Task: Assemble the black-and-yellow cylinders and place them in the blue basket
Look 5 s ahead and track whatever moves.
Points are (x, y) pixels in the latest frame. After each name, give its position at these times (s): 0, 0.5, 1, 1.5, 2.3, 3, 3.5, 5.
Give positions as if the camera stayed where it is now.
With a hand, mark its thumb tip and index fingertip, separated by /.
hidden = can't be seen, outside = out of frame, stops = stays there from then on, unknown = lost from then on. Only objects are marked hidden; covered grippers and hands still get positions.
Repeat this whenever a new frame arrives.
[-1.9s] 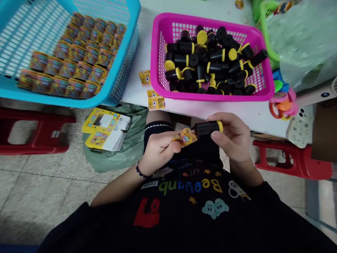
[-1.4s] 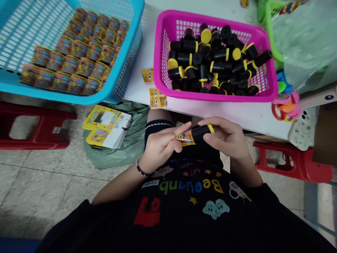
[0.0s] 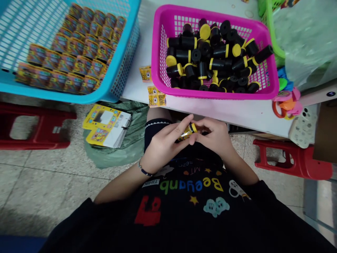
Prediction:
black cylinder with yellow cap: (189, 131) (186, 128) (184, 128) (184, 146) (180, 137) (177, 136) hidden hidden
left hand: (190, 136)/(194, 115) (196, 138)/(185, 106) (199, 137)/(193, 112) (202, 163)/(207, 113) (192, 146)/(186, 127) (190, 149)/(183, 136) (30, 8)/(23, 7) (152, 104)/(154, 107)
right hand: (186, 138)/(189, 125) (186, 141)/(178, 120) (186, 139)/(179, 127) (189, 161)/(180, 148) (185, 144)/(179, 144) (181, 142)/(176, 134) (211, 131)/(206, 127) (226, 103)/(224, 82)

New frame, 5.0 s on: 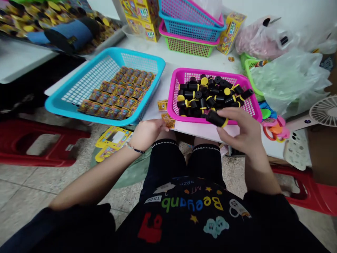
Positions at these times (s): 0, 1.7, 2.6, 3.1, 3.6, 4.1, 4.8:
black cylinder with yellow cap: (217, 119) (196, 148) (187, 147) (182, 150) (183, 155) (183, 155) (166, 99)
yellow printed label sleeve: (168, 121) (187, 152) (186, 152) (182, 154) hidden hidden hidden
left hand: (163, 127)/(164, 129) (192, 162)/(180, 125) (186, 150)/(186, 128) (196, 155)/(188, 136) (197, 162)/(195, 132) (199, 163)/(190, 130) (174, 106)/(170, 104)
right hand: (218, 127)/(215, 115) (195, 155)/(191, 141) (199, 158)/(192, 138) (185, 158)/(179, 146) (181, 168)/(180, 156) (184, 164)/(176, 159) (203, 151)/(207, 140)

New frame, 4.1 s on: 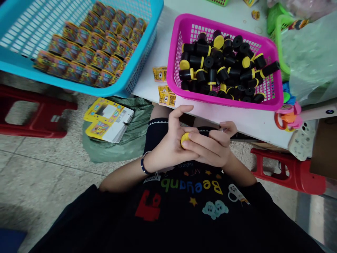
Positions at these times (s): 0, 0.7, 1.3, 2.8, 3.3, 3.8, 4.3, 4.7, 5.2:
black cylinder with yellow cap: (186, 141) (167, 55) hidden hidden hidden hidden hidden hidden hidden
black cylinder with yellow cap: hidden hidden hidden hidden (238, 108) (219, 121) (219, 125) (218, 127) (217, 131)
yellow printed label sleeve: hidden hidden hidden hidden (165, 102) (191, 128) (196, 132) (197, 135) (199, 140)
left hand: (205, 151)/(198, 110) (178, 71)/(172, 67) (144, 31)/(147, 33) (166, 109)/(171, 101) (159, 104)/(165, 105) (194, 131)/(193, 127) (196, 133)/(198, 132) (196, 135)/(198, 134) (198, 143)/(204, 137)
right hand: (185, 149)/(177, 144) (209, 136)/(216, 125) (217, 139)/(214, 134) (215, 85)/(213, 65) (229, 114)/(235, 103) (217, 126)/(223, 121) (219, 128)/(225, 124) (219, 129)/(225, 127) (220, 133)/(224, 131)

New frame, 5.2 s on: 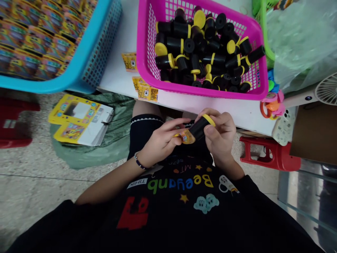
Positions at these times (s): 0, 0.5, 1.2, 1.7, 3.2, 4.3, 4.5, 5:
black cylinder with yellow cap: (202, 126) (200, 123) (189, 129) (182, 135) (170, 134) (155, 119) outside hidden
yellow printed label sleeve: (185, 137) (185, 134) (179, 136) (176, 140) hidden hidden hidden hidden
left hand: (184, 141)/(191, 133) (184, 144)/(193, 131) (186, 142)/(191, 135) (188, 149)/(192, 129) (188, 137)/(170, 113) (162, 129)/(158, 114) outside (89, 2)/(85, 4)
right hand: (205, 129)/(210, 127) (205, 123)/(209, 121) (188, 138)/(195, 134) (182, 141)/(188, 143) (171, 148)/(163, 139) (179, 138)/(174, 134) (188, 132)/(184, 126) (196, 137)/(187, 132)

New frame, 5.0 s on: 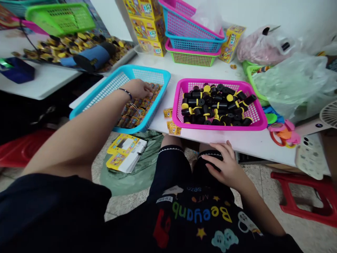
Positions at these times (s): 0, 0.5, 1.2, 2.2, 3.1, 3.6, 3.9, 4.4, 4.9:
black cylinder with yellow cap: hidden hidden hidden (216, 141) (208, 152) (204, 156) (203, 156) (201, 161) (195, 150)
yellow printed label sleeve: hidden hidden hidden (194, 152) (198, 157) (197, 159) (197, 159) (199, 166) (193, 153)
left hand: (153, 92)/(151, 93) (157, 89)/(153, 85) (169, 139)/(177, 134) (197, 150)/(196, 157) (197, 162)/(205, 151) (206, 167)/(208, 162) (206, 166)/(206, 160) (203, 172)/(203, 173) (201, 158)/(199, 150)
right hand: (209, 163)/(201, 157) (208, 144)/(201, 138) (223, 102)/(224, 97) (217, 148)/(219, 135) (208, 156)/(205, 145) (204, 165)/(202, 153) (203, 166)/(203, 160) (204, 161)/(195, 151) (194, 162)/(190, 147)

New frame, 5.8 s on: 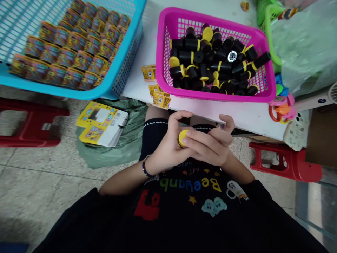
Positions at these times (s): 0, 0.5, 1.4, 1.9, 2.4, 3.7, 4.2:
black cylinder with yellow cap: hidden hidden hidden hidden hidden (220, 111) (206, 117)
right hand: (186, 148)/(180, 141) (187, 148)/(179, 146) (209, 133)/(206, 131) (215, 125)/(209, 125) (235, 78)/(243, 79) (223, 114)/(216, 89) (203, 125)/(203, 101)

